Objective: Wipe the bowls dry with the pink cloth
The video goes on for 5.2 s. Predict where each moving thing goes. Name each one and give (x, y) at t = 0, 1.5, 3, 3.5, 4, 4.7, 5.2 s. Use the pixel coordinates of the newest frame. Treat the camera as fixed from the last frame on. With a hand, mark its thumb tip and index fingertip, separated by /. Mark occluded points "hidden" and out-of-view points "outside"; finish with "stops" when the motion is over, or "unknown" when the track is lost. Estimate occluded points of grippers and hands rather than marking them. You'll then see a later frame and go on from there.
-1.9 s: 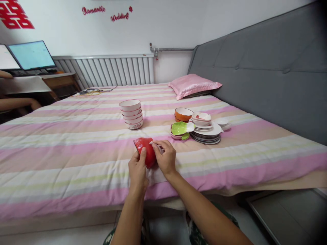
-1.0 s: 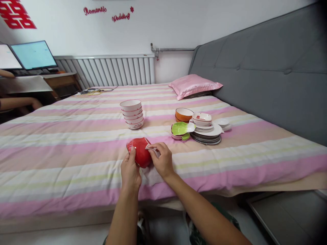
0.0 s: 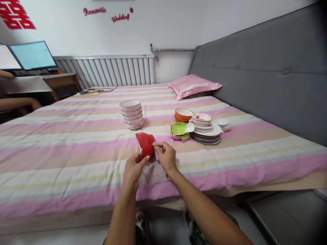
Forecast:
left hand: (152, 155)/(149, 153) (146, 150)/(144, 150) (144, 149)/(143, 148) unknown
right hand: (156, 146)/(154, 145) (152, 150)/(148, 147) (150, 151)/(146, 148) (153, 148)/(150, 145) stops

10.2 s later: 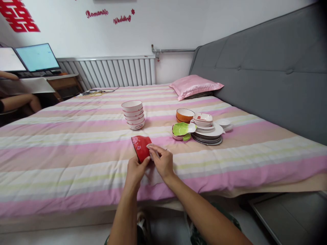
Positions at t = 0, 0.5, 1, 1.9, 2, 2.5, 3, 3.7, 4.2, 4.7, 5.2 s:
left hand: (152, 156)/(150, 151) (148, 150)/(146, 147) (151, 159)/(151, 157) (150, 163)/(150, 162) (150, 163)/(150, 161) (152, 156)/(150, 153) (143, 149)/(145, 150) (150, 163)/(149, 162) (152, 158)/(149, 155) (145, 150)/(144, 148) (145, 150)/(144, 149)

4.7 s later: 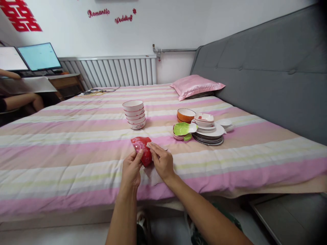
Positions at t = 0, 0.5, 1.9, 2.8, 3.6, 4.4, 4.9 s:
left hand: (146, 149)/(145, 147) (147, 149)/(146, 148) (145, 151)/(146, 149) (147, 150)/(147, 151) (151, 156)/(151, 157) (148, 153)/(147, 151) (145, 152)/(143, 149)

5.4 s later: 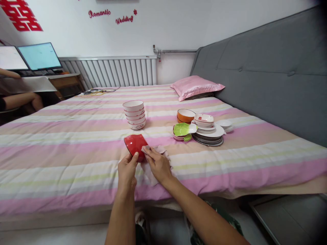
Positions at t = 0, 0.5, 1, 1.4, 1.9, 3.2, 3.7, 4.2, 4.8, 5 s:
red floral bowl: (135, 146) (137, 146) (143, 148) (146, 148) (141, 148) (144, 149) (147, 158) (148, 157) (149, 159) (148, 160)
pink cloth: (150, 172) (153, 170) (162, 162) (164, 158) (164, 157) (155, 171) (153, 173) (156, 171) (157, 162) (157, 158)
left hand: (141, 151)/(139, 149) (140, 150)/(138, 149) (144, 150)/(144, 150) (149, 154)/(150, 156) (149, 155)/(147, 160) (152, 153)/(153, 153) (145, 153)/(147, 154) (140, 153)/(141, 156) (139, 152)/(141, 162) (136, 153)/(138, 163)
right hand: (148, 156)/(143, 146) (155, 151)/(153, 141) (170, 138)/(168, 141) (176, 134)/(174, 135) (148, 154)/(145, 142) (154, 148)/(149, 137) (156, 146)/(151, 136) (158, 145)/(154, 137) (161, 145)/(153, 137) (161, 144)/(154, 137)

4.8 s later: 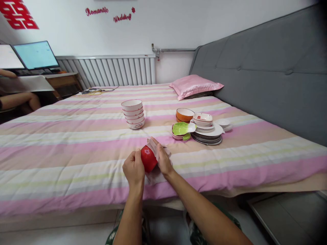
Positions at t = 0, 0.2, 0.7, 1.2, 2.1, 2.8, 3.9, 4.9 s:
red floral bowl: (148, 159) (147, 160) (145, 160) (144, 161) (146, 160) (138, 160) (142, 160) (145, 158)
pink cloth: (155, 162) (156, 158) (156, 167) (154, 171) (157, 169) (165, 160) (165, 160) (169, 164)
left hand: (137, 151)/(140, 162) (134, 152)/(136, 163) (132, 150)/(132, 163) (131, 150)/(131, 164) (131, 150)/(132, 163) (128, 150)/(128, 162) (130, 150)/(133, 161) (138, 146)/(135, 159)
right hand: (160, 144)/(152, 137) (160, 144)/(153, 136) (157, 143)/(153, 140) (152, 149)/(151, 144) (155, 143)/(151, 141) (144, 160)/(141, 145) (149, 153)/(145, 142) (150, 155)/(145, 142)

